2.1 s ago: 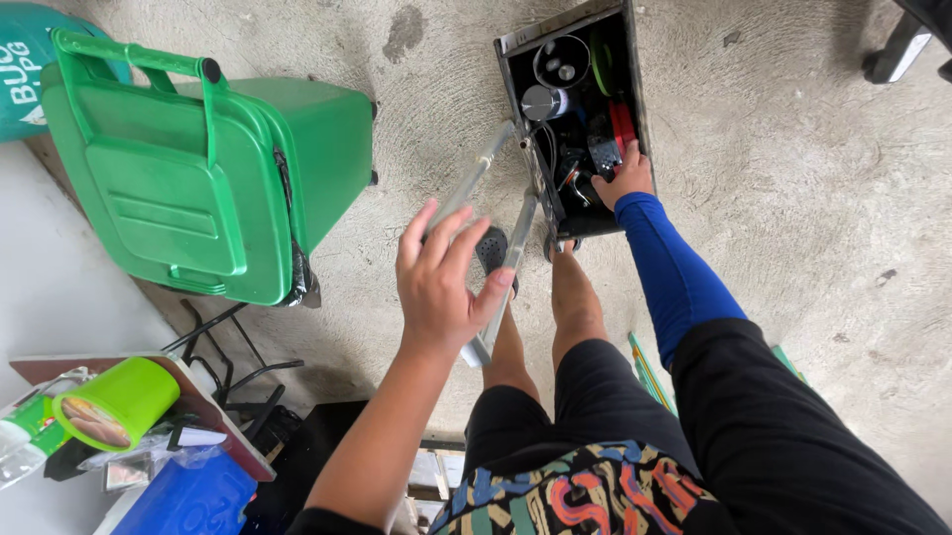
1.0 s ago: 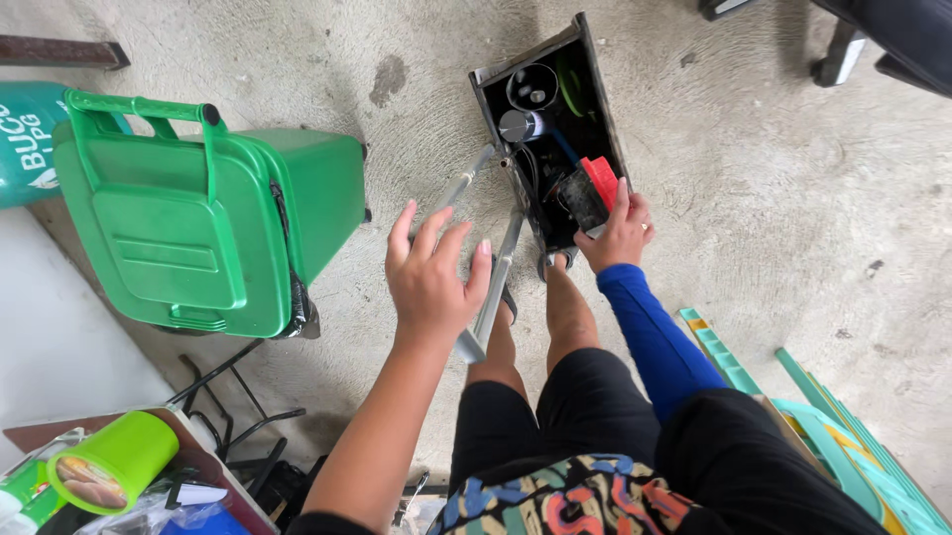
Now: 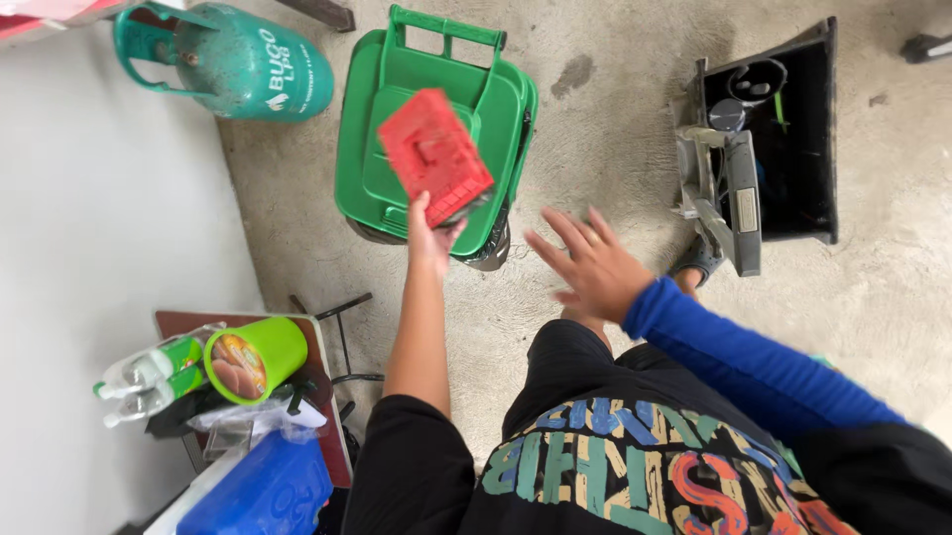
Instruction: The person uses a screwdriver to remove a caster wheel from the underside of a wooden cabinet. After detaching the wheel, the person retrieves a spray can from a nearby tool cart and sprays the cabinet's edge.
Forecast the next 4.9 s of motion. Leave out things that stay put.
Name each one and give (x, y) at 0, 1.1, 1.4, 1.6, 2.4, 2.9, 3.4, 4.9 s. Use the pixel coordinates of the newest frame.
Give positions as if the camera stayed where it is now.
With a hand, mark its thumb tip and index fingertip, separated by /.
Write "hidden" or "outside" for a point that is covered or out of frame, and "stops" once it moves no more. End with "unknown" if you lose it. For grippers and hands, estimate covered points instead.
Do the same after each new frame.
small black toolbox with red lid: (436, 158) (400, 173) stops
spray paint can: (730, 114) (730, 114) (730, 114) (730, 114) (737, 122) (739, 118) (783, 143) outside
black spray can cap: (724, 114) (724, 114) (724, 114) (724, 114) (728, 115) (761, 136) (795, 158) outside
left hand: (417, 167)/(433, 164) (755, 145)/(732, 112) (728, 155)/(719, 141) (713, 162)/(710, 149) (721, 167)/(726, 153) (719, 165)/(724, 151) (716, 159)/(719, 151) outside
right hand: (556, 301)/(530, 233) (734, 270)/(745, 265) (760, 233)/(769, 229) (759, 224)/(771, 220) (734, 118)/(725, 92) (733, 106)/(722, 73) (793, 156)/(814, 114) outside

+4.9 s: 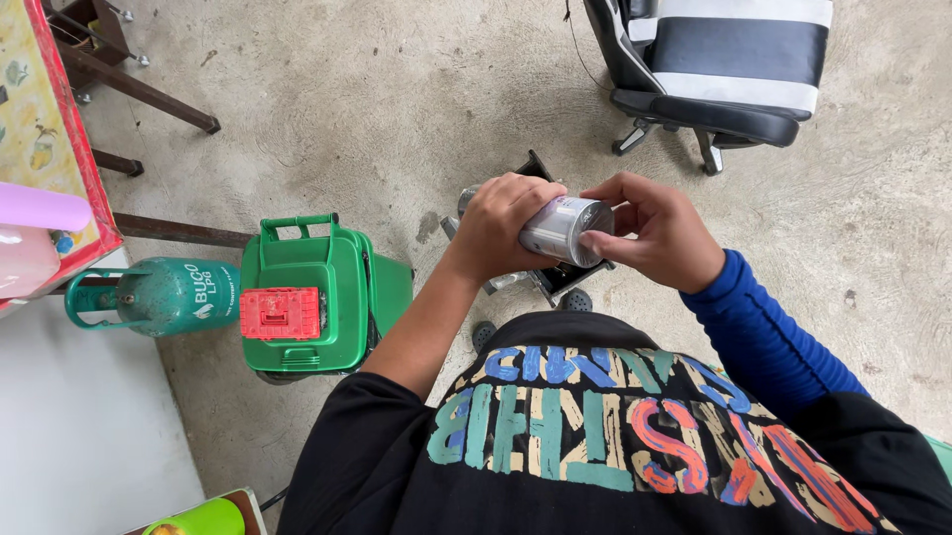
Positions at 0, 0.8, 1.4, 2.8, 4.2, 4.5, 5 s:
small black toolbox with red lid: (281, 314) (281, 314) (281, 314) (281, 314) (281, 314) (281, 314) (265, 302)
spray paint can: (544, 223) (546, 205) (519, 170) (509, 197) (248, 456) (254, 424) (248, 340)
black spray can cap: (470, 202) (464, 210) (547, 242) (536, 262) (267, 434) (274, 423) (262, 349)
clear plastic wrapper: (556, 227) (560, 206) (513, 155) (506, 187) (354, 426) (345, 351) (255, 302)
left hand: (569, 250)/(562, 191) (561, 234)/(556, 177) (527, 183)/(519, 135) (466, 175)/(503, 168) (204, 479)/(233, 446) (213, 426)/(241, 400) (210, 328)/(249, 312)
right hand: (587, 240)/(583, 203) (604, 194)/(593, 172) (573, 199)/(577, 216) (511, 135)/(519, 149) (342, 429)/(351, 418) (318, 354)/(343, 354) (212, 333)/(234, 311)

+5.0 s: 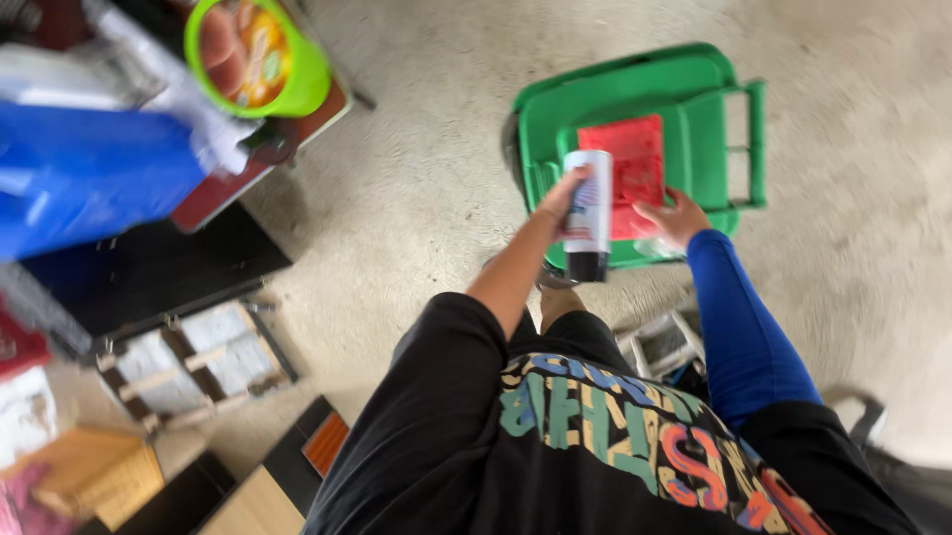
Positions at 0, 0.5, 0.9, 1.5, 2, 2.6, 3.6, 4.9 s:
small black toolbox with red lid: (628, 175) (513, 160) (228, 61) (226, 59) (226, 59) (226, 59) (226, 59) hidden
spray paint can: (588, 213) (472, 214) (183, 201) (365, 210) (504, 211) (517, 171) (37, 368) outside
black spray can cap: (586, 266) (480, 269) (221, 234) (351, 249) (477, 252) (507, 227) outside outside
clear plastic wrapper: (657, 245) (531, 231) (233, 118) hidden hidden (487, 277) hidden hidden
left hand: (603, 148)/(621, 179) (458, 150)/(486, 162) (108, 155)/(163, 128) (393, 160)/(400, 180) (549, 159)/(569, 191) (531, 96)/(552, 135) (83, 446)/(93, 423) outside
right hand: (605, 184)/(628, 172) (474, 183)/(498, 157) (137, 59)/(197, 53) (444, 193)/(444, 216) (494, 269)/(500, 266) (492, 236)/(499, 218) (17, 365)/(9, 362) outside

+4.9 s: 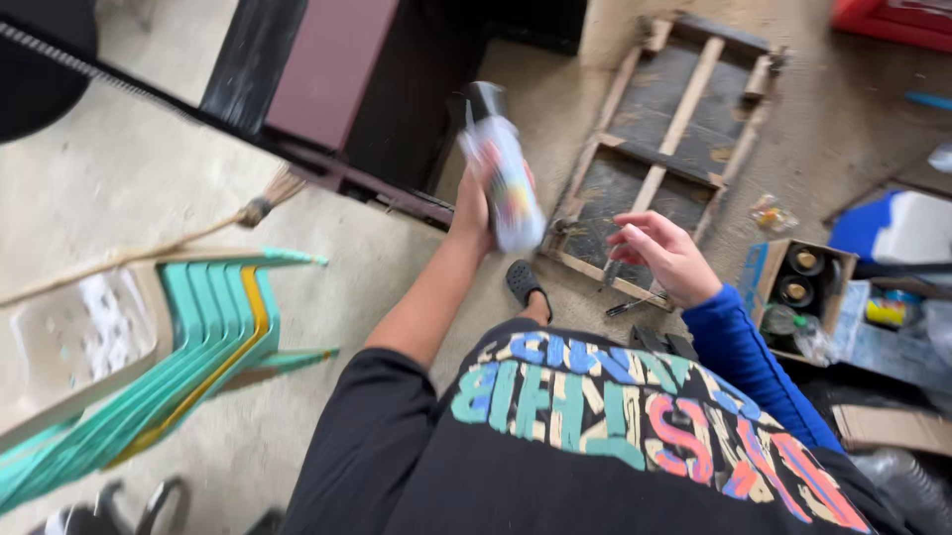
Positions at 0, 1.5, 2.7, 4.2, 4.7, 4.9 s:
spray paint can: (501, 171) (413, 89) (456, 95) outside outside outside
black spray can cap: (479, 106) (371, 82) (358, 119) (376, 146) (347, 97) (268, 68)
left hand: (486, 151)/(512, 154) (391, 57)/(372, 87) (349, 108)/(360, 114) (342, 139)/(366, 138) (334, 88)/(342, 96) (295, 64)/(250, 74)
right hand: (632, 229)/(620, 219) (444, 118)/(401, 66) (475, 121)/(433, 72) outside outside outside

